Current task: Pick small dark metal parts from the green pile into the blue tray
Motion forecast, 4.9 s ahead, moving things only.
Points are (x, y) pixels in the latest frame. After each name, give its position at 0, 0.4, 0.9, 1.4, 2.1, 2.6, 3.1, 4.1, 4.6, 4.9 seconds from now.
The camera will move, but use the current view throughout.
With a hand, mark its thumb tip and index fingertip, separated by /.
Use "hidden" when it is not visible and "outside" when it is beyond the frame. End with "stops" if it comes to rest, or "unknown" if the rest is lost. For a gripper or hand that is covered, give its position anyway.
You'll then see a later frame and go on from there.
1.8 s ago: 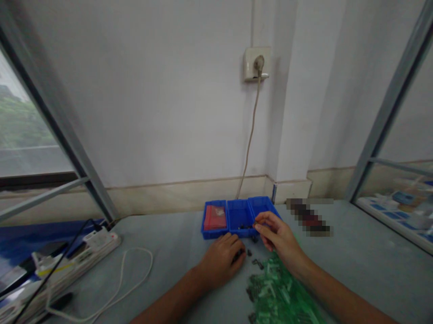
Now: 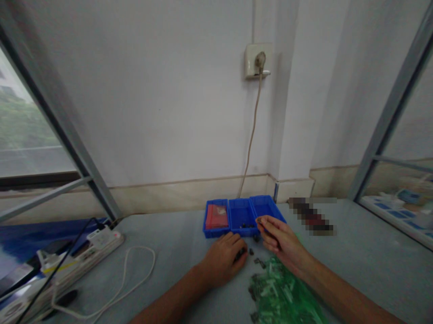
small dark metal clip: (259, 221) (261, 221) (254, 227) (260, 222) (256, 224) (259, 222) (254, 228) (253, 230) (257, 225) (258, 225)
right hand: (262, 219)/(258, 223) (263, 217)/(261, 226) (253, 229)/(258, 227) (261, 221)/(258, 222) (257, 227)/(257, 222) (260, 221)/(258, 221) (254, 231)/(254, 224) (253, 233)/(253, 227) (258, 223)/(254, 225) (259, 222)/(255, 224)

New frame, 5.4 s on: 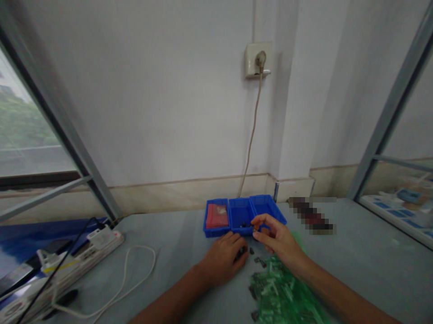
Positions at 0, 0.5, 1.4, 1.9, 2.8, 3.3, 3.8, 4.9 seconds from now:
small dark metal clip: (252, 251) (252, 251) (252, 251) (252, 251) (252, 251) (252, 251) (248, 248) (256, 225)
small dark metal clip: (253, 229) (259, 224) (256, 224) (270, 212) (261, 217) hidden hidden hidden
right hand: (253, 232)/(253, 224) (260, 224)/(256, 225) (256, 226)/(255, 223) (269, 211)/(268, 210) (264, 218)/(261, 218) (255, 237)/(252, 235) (251, 250)/(251, 251) (256, 226)/(256, 226)

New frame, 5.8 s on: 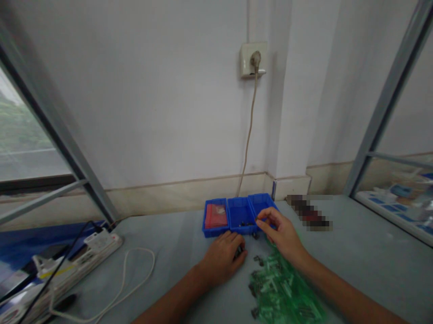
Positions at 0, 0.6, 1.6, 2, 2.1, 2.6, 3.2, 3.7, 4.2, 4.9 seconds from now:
small dark metal clip: (257, 219) (257, 223) (256, 222) (251, 230) (251, 230) (257, 221) (255, 222) (256, 222) (252, 226) (253, 225)
right hand: (257, 221)/(259, 221) (257, 219)/(254, 223) (257, 220)/(253, 221) (251, 233)/(251, 227) (251, 234)/(252, 230) (258, 218)/(254, 221) (255, 226)/(255, 218) (257, 220)/(253, 222) (253, 229)/(251, 223) (254, 228)/(253, 223)

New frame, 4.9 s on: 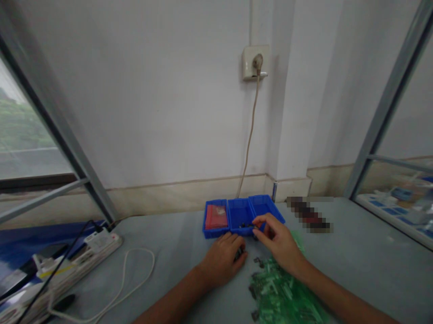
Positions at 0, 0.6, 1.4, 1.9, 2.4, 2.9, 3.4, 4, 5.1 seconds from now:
small dark metal clip: hidden hidden hidden hidden hidden (243, 247) (246, 244) (257, 231) (259, 222)
right hand: (254, 230)/(253, 225) (259, 218)/(256, 221) (256, 224)/(253, 224) (259, 220)/(254, 220) (258, 225)/(254, 223) (259, 229)/(251, 225) (252, 246)/(248, 245) (255, 230)/(259, 238) (260, 220)/(262, 220)

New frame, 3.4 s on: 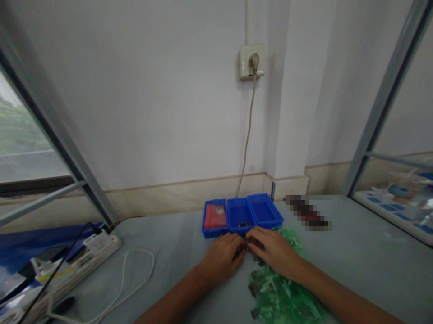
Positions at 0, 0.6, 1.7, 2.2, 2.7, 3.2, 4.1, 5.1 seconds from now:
small dark metal clip: (246, 243) (256, 230) (258, 220) (258, 221) (258, 220) (260, 217) hidden (254, 223)
right hand: (251, 245)/(247, 244) (254, 229)/(258, 237) (259, 219)/(260, 218) (259, 219)/(260, 219) (258, 218)/(259, 219) (260, 215)/(260, 226) (261, 212)/(265, 226) (257, 219)/(258, 221)

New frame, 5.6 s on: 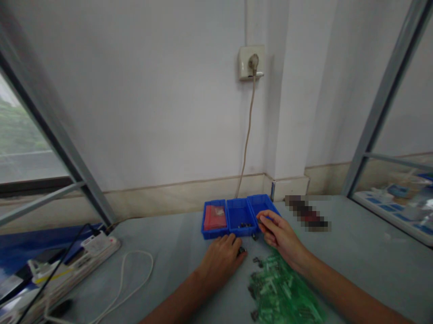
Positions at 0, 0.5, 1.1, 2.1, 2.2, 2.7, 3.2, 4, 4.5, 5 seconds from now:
small dark metal clip: (259, 217) (260, 216) (257, 219) (259, 217) (258, 218) (254, 224) (256, 220) stops
left hand: (244, 252)/(241, 249) (243, 253)/(241, 250) (245, 255)/(239, 251) (243, 252)/(239, 250) (243, 252)/(239, 250) (243, 252)/(239, 252) (241, 248)/(241, 249) (239, 247)/(243, 247) (236, 248)/(243, 247) (235, 248)/(242, 247)
right hand: (260, 216)/(258, 219) (260, 216)/(258, 218) (258, 219)/(256, 217) (260, 217)/(256, 218) (259, 217)/(256, 217) (254, 224)/(255, 222) (257, 219)/(256, 219) stops

